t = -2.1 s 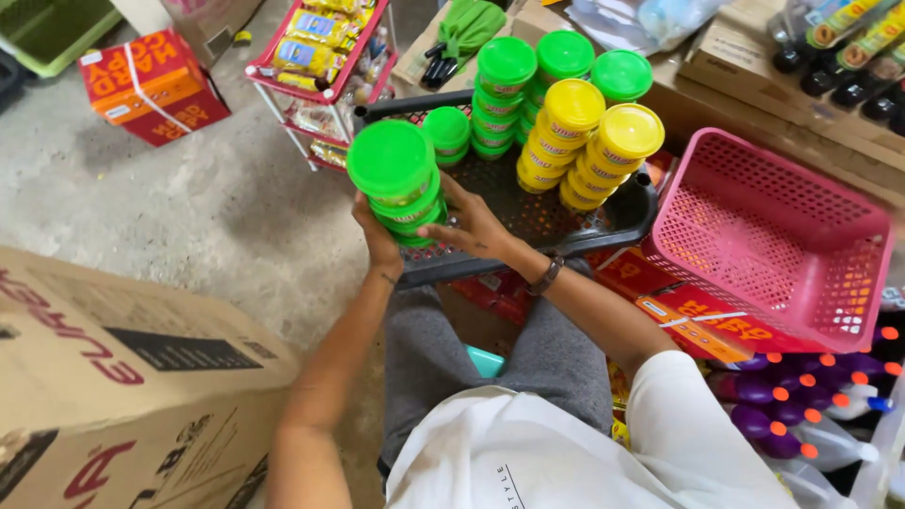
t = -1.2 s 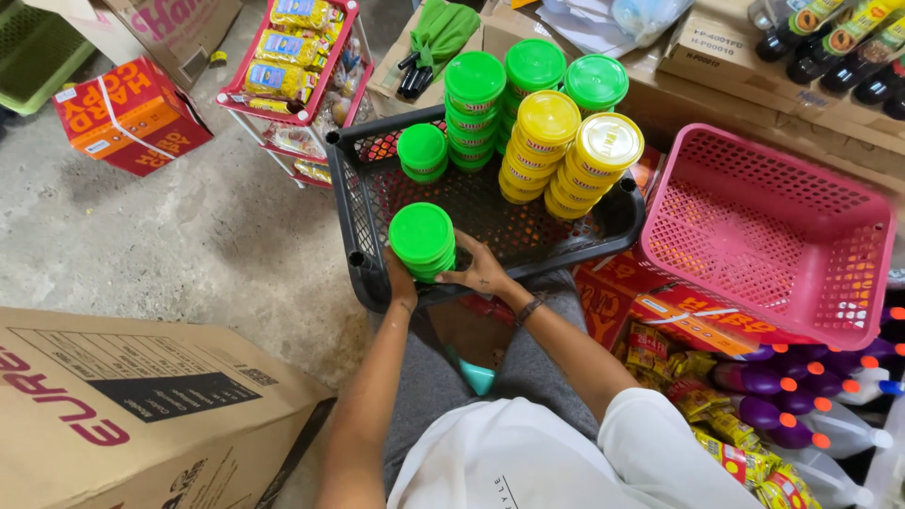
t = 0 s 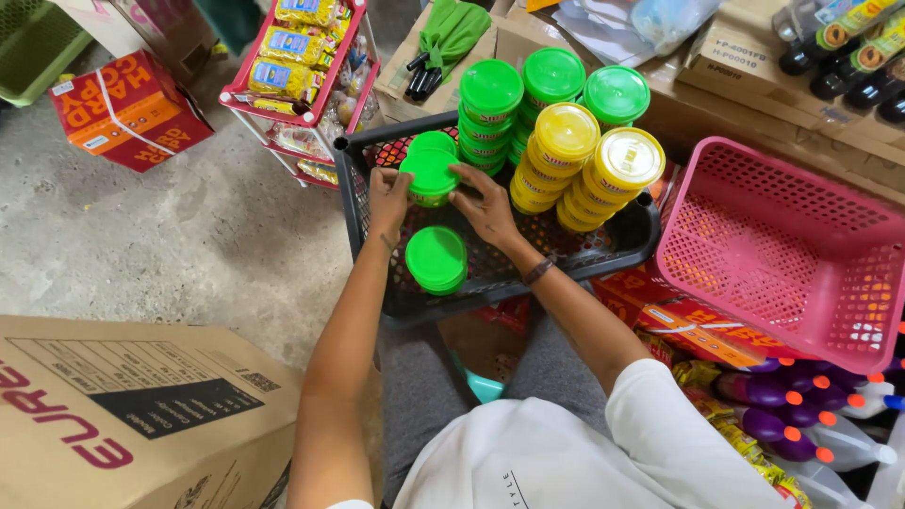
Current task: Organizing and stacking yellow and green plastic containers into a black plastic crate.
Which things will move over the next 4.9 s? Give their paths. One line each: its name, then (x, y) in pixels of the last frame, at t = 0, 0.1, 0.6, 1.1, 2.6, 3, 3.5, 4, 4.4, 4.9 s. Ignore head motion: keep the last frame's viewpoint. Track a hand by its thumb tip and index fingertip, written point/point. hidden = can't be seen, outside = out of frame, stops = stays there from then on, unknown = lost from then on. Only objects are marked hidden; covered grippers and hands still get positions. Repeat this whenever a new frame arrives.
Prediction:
green plastic tub: (430, 177) (427, 168) (430, 140) (428, 133) (440, 129) stops
green plastic tub: (436, 259) (436, 259) (436, 259) (436, 259) (449, 239) (507, 219) (508, 219) (501, 217) (501, 213) (499, 203)
left hand: (410, 173)/(401, 177) (411, 167)/(402, 171) (419, 156)/(414, 168) (419, 149)/(416, 161) (434, 257)/(423, 239) (472, 237)/(477, 222) (512, 245)/(487, 225) (508, 249)/(473, 221) (507, 263)/(485, 222) (502, 264)/(491, 227)
right hand: (454, 196)/(452, 167) (451, 183)/(450, 158) (450, 169)/(441, 146) (456, 168)/(440, 136) (481, 273)/(482, 225) (544, 224)/(536, 200) (535, 226)/(534, 206) (517, 238)/(520, 207) (512, 257)/(502, 235) (509, 260)/(498, 220)

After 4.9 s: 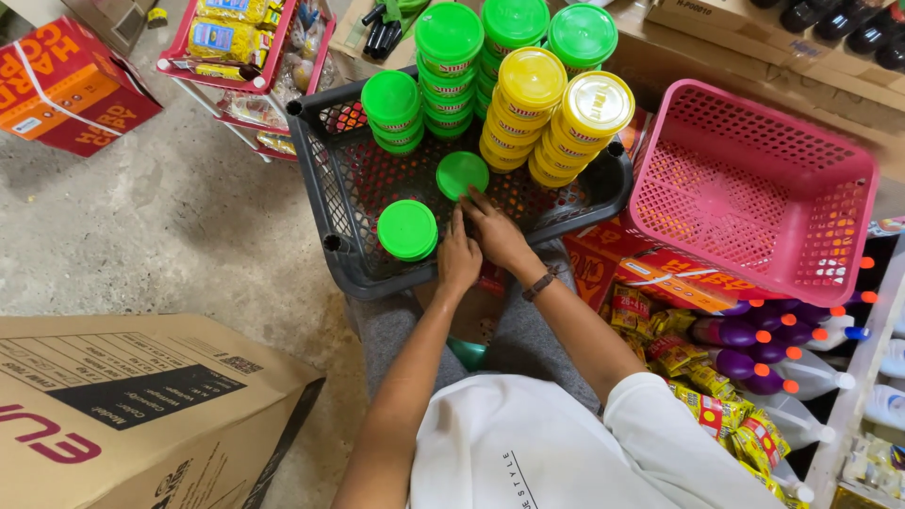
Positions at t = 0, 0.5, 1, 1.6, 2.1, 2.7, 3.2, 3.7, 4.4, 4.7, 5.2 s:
green plastic tub: (461, 177) (456, 164) (461, 154) (461, 153) (478, 168) stops
green plastic tub: (407, 229) (407, 229) (407, 229) (407, 229) (408, 225) (414, 222) (438, 203) (459, 211) (465, 206) (472, 187) (463, 206)
left hand: (469, 239)/(455, 202) (472, 245)/(466, 216) (474, 244)/(470, 217) (473, 244)/(467, 215) (452, 240)/(432, 204) (437, 238)/(385, 198) (452, 205)/(421, 185) (479, 227)/(446, 193) (476, 228)/(451, 198) (460, 220)/(442, 182) (452, 228)/(440, 190)
right hand: (476, 235)/(460, 195) (472, 220)/(455, 187) (472, 219)/(454, 181) (472, 219)/(454, 178) (469, 217)/(464, 186) (468, 220)/(464, 199) (456, 231)/(454, 171) (482, 191)/(471, 179) (485, 213)/(477, 174) (494, 193)/(487, 159) (468, 224)/(471, 176)

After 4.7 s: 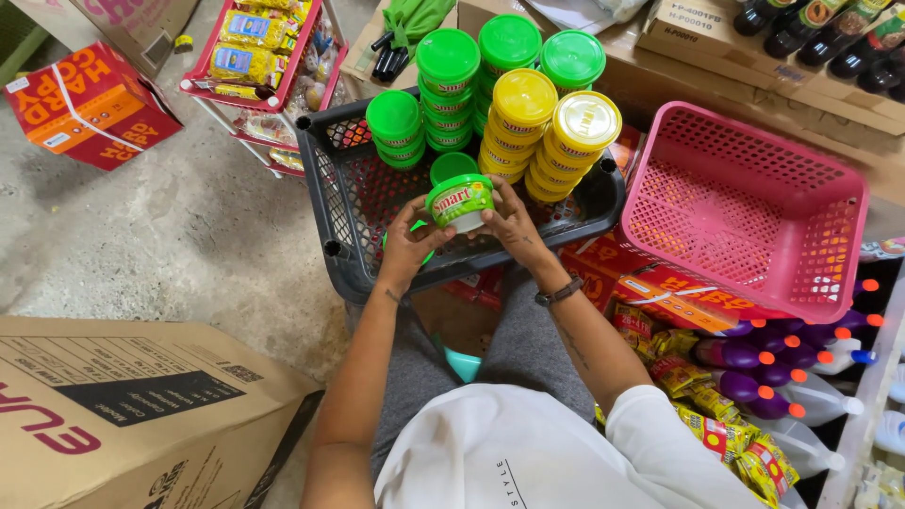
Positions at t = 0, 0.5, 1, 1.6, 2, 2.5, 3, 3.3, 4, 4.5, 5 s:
green plastic tub: (461, 202) (454, 220) (454, 189) (456, 170) (454, 164) (452, 162) (448, 170) stops
left hand: (451, 234)/(435, 198) (445, 243)/(433, 206) (439, 218)/(436, 181) (425, 203)/(439, 169) (426, 204)/(439, 163) (430, 210)/(438, 164) (424, 224)/(400, 191) (397, 239)/(384, 227) (387, 243)/(391, 242) (396, 244)/(393, 241) (387, 242)/(397, 248)
right hand: (482, 209)/(478, 177) (459, 238)/(464, 193) (456, 205)/(473, 179) (465, 195)/(465, 167) (466, 190)/(466, 162) (462, 194)/(466, 161) (444, 229)/(471, 178) (428, 264)/(430, 217) (427, 268)/(432, 227) (430, 261)/(429, 227) (427, 279)/(423, 239)

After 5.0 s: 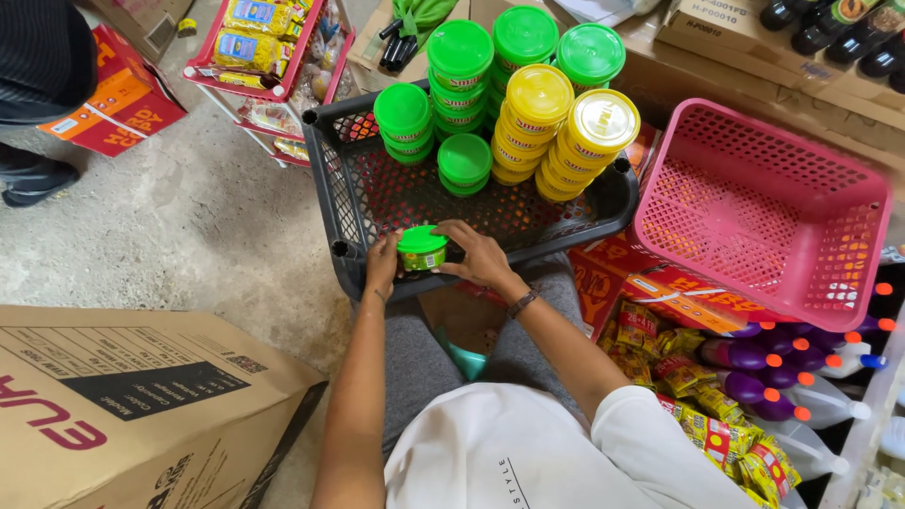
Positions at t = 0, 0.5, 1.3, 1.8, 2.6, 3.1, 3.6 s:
green plastic tub: (421, 247) (424, 240) (428, 235) (428, 238) (426, 229) (454, 188) (469, 157)
left hand: (396, 231)/(406, 236) (420, 240)/(411, 219) (427, 247)/(417, 221) (431, 250)/(416, 221) (421, 238)/(411, 216) (456, 212)/(431, 175) (452, 183)/(455, 156)
right hand: (437, 270)/(434, 229) (436, 262)/(445, 225) (437, 258)/(443, 225) (437, 256)/(445, 217) (439, 245)/(446, 210) (468, 211)/(474, 182) (480, 189)/(483, 155)

